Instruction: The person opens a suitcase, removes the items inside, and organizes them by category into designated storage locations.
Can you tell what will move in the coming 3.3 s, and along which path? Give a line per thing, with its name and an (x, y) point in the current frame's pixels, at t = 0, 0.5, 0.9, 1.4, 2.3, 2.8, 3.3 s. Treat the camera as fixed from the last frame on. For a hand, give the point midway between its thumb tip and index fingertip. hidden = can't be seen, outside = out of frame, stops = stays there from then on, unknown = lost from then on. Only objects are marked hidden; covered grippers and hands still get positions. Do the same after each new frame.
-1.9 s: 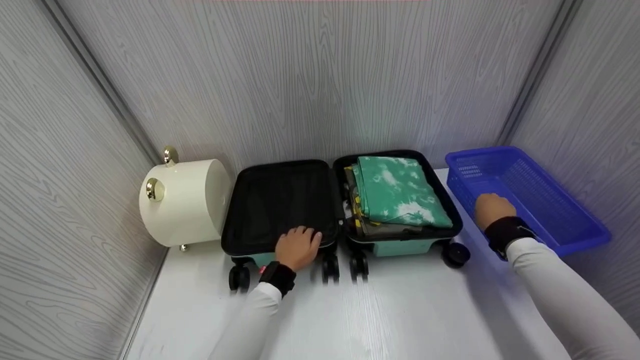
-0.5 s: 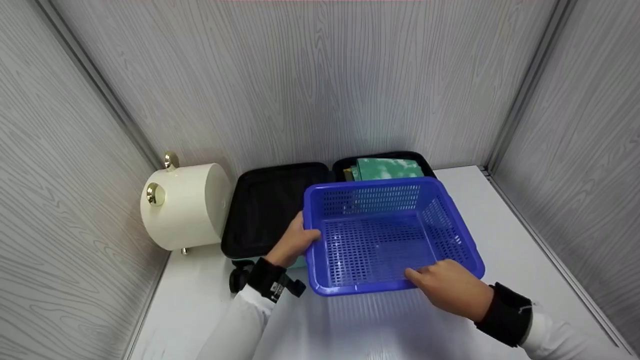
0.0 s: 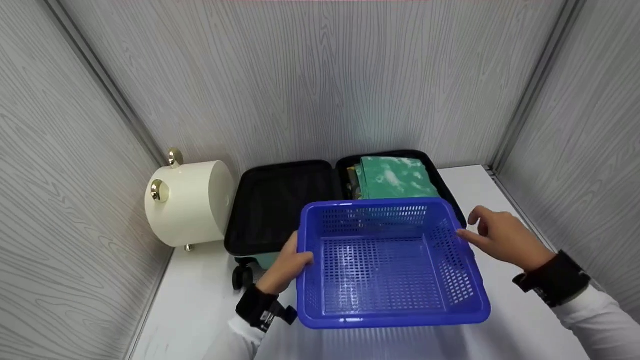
blue plastic basket: (388, 264) (386, 297) (390, 307) stops
left hand: (308, 241) (306, 269) (313, 284) (314, 288) (309, 257) (341, 210) (355, 198)
right hand: (455, 229) (444, 251) (443, 265) (442, 264) (442, 253) (426, 209) (407, 208)

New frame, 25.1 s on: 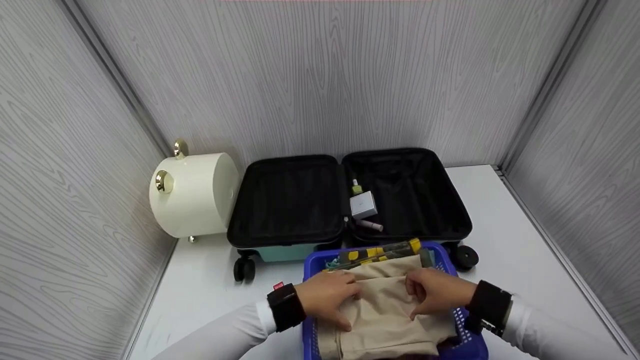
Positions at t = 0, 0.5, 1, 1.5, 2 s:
left hand: (350, 308) (323, 264) (313, 287) unknown
right hand: (406, 301) (439, 262) (440, 285) (440, 294) unknown

